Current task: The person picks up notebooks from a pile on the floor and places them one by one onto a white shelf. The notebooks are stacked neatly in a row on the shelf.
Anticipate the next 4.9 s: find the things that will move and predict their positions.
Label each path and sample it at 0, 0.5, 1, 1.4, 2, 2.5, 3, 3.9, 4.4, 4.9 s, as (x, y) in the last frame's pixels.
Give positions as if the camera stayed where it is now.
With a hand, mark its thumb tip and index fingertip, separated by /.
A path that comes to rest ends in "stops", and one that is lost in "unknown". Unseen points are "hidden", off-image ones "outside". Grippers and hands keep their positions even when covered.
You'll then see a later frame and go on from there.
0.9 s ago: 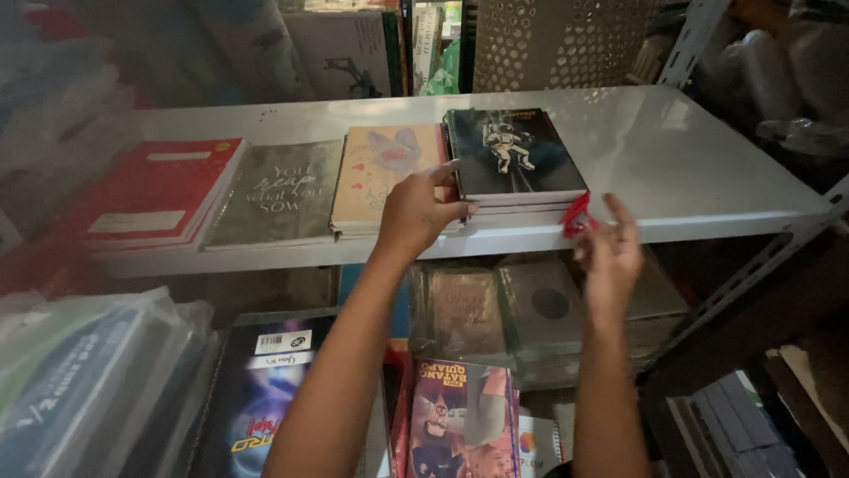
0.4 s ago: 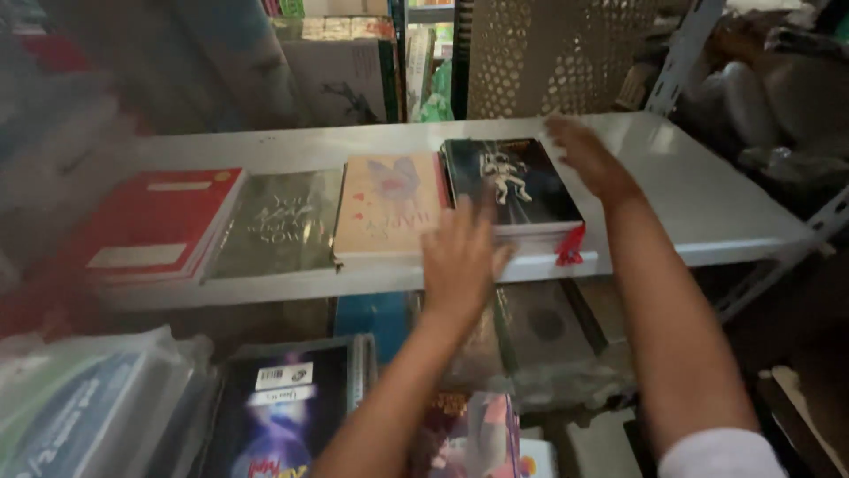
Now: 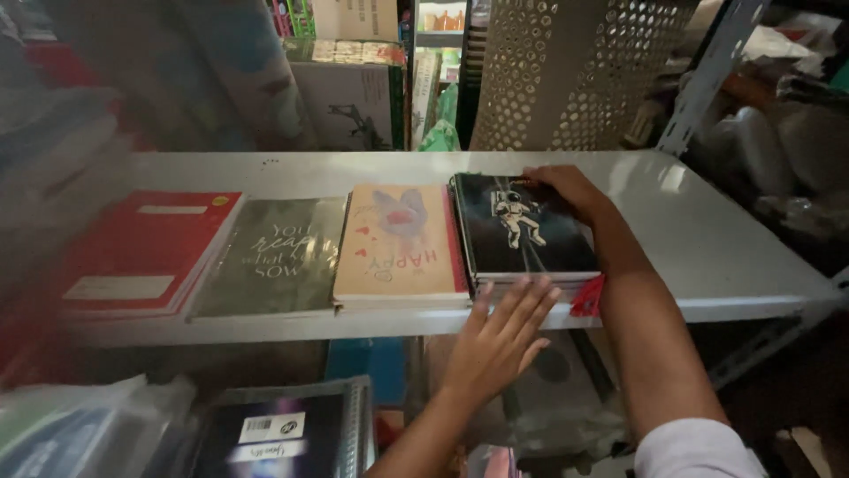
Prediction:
stack of black astronaut notebooks: (523, 230) (520, 228) (520, 223) (527, 231) (544, 256) (571, 291) (617, 225) (579, 217) (571, 207) (540, 204)
left hand: (550, 346)/(555, 288) (548, 342)/(538, 273) (547, 347)/(544, 279) (539, 334)/(553, 285) (555, 295)/(513, 284) (495, 279)/(502, 319) (559, 271)/(519, 213) (553, 198)/(485, 148) (513, 183)/(494, 167) (491, 159)/(477, 166)
right hand: (530, 168)/(524, 181) (527, 168)/(522, 180) (532, 166)/(525, 176) (533, 175)/(529, 185) (603, 246)/(615, 246) (615, 301)/(601, 315) (632, 242)/(623, 225) (632, 192)/(588, 185) (620, 201)/(600, 189) (590, 178)/(579, 199)

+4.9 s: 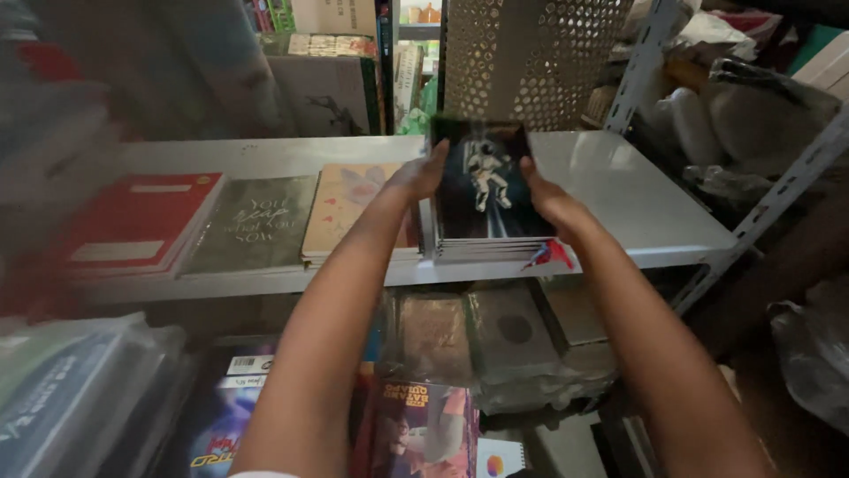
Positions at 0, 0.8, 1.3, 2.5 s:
stack of black astronaut notebooks: (487, 186) (480, 205) stops
left hand: (447, 147)/(437, 155) (431, 197)/(410, 187) (458, 273)/(437, 197) (464, 252)/(437, 189)
right hand: (529, 161)/(527, 182) (505, 180)/(502, 205) (502, 181)/(526, 208) (525, 177)/(542, 207)

